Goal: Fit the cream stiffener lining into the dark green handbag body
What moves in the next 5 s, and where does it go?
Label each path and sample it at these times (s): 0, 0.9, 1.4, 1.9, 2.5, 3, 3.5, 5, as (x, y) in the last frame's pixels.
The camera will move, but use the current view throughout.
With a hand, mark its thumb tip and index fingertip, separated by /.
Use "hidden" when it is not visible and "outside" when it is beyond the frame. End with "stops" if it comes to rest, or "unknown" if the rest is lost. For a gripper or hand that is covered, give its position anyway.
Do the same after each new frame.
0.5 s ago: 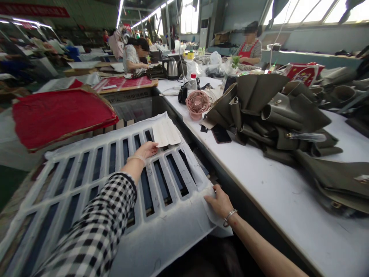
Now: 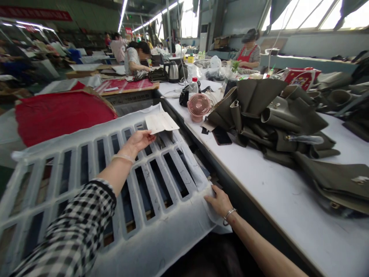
cream stiffener lining with green pocket: (155, 123) (218, 147) (281, 204) outside hidden hidden hidden outside
cream stiffener lining with green pocket: (168, 122) (242, 152) outside outside outside outside stops
translucent slotted plastic stencil: (101, 196) (215, 227) stops
left hand: (154, 133)/(154, 129) (206, 168)/(207, 158) unknown
right hand: (208, 196)/(208, 190) (260, 164)/(242, 156) unknown

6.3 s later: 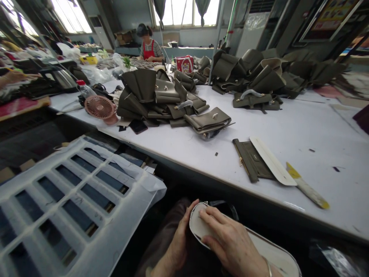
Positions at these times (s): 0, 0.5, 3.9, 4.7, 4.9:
cream stiffener lining with green pocket: (242, 242) (239, 238) (209, 225) (238, 238) (243, 244)
dark green handbag body: (225, 260) (223, 251) (200, 237) (225, 254) (227, 259)
left hand: (189, 214)/(196, 203) (189, 211)/(196, 201) (204, 210)/(210, 214) (186, 210)/(194, 205) (189, 207)/(198, 205)
right hand: (209, 235)/(196, 213) (210, 236)/(197, 211) (199, 225)/(188, 218) (205, 230)/(192, 216) (206, 232)/(196, 210)

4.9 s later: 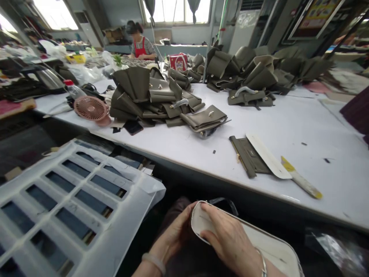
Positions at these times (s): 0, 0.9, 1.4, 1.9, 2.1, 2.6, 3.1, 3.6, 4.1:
cream stiffener lining with green pocket: (245, 240) (247, 241) (249, 242) (249, 242) (251, 242) stops
dark green handbag body: (231, 255) (238, 256) (240, 255) (239, 257) (241, 257) (242, 256) stops
left hand: (189, 207)/(199, 204) (194, 205)/(202, 203) (199, 203)/(209, 204) (196, 206)/(206, 208) (197, 209)/(205, 205) (201, 214)/(207, 205) (202, 213)/(207, 206) (202, 209)/(206, 200) (200, 212)/(203, 201)
right hand: (208, 231)/(197, 209) (204, 231)/(196, 224) (206, 230)/(197, 224) (205, 229)/(197, 224) (205, 229)/(198, 225) (203, 231)/(197, 223) (204, 232)/(196, 223) (207, 230)/(199, 212) (208, 231)/(200, 210)

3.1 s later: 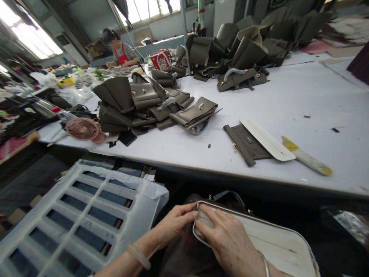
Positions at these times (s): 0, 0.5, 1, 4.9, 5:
cream stiffener lining with green pocket: (254, 239) (253, 238) (255, 239) (245, 229) (244, 229)
dark green handbag body: (245, 254) (244, 253) (247, 254) (253, 257) (252, 259)
left hand: (199, 215)/(206, 205) (199, 210)/(204, 199) (197, 213)/(201, 201) (304, 267)/(318, 272) (299, 260)/(317, 266)
right hand: (205, 232)/(195, 225) (208, 229)/(197, 213) (209, 231)/(197, 211) (336, 272)/(297, 247) (330, 271)/(305, 246)

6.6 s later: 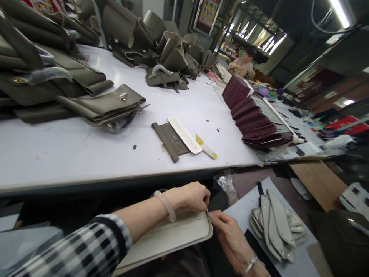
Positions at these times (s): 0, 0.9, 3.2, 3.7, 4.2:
cream stiffener lining with green pocket: (164, 237) (160, 237) (169, 231) (167, 237) (164, 233)
dark green handbag body: (170, 256) (167, 252) (170, 236) (166, 251) (161, 242)
left hand: (202, 208)/(205, 209) (199, 209)/(205, 208) (196, 227)/(197, 207) (198, 237)/(195, 223) (133, 208)/(136, 216)
right hand: (209, 215)/(208, 219) (200, 214)/(195, 214) unknown

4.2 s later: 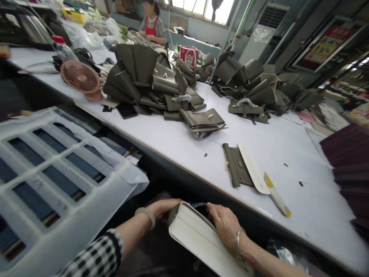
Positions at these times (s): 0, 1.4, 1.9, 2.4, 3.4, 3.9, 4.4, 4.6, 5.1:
cream stiffener lining with green pocket: (206, 242) (203, 244) (207, 244) (214, 249) (216, 252) (202, 241) (207, 245) (215, 252) (213, 249)
dark green handbag body: (202, 248) (198, 248) (202, 253) (209, 259) (213, 262) (199, 249) (203, 257) (210, 266) (208, 262)
right hand: (208, 202)/(209, 219) (182, 200)/(182, 217) (190, 211)/(182, 200) (229, 239)/(219, 227) unknown

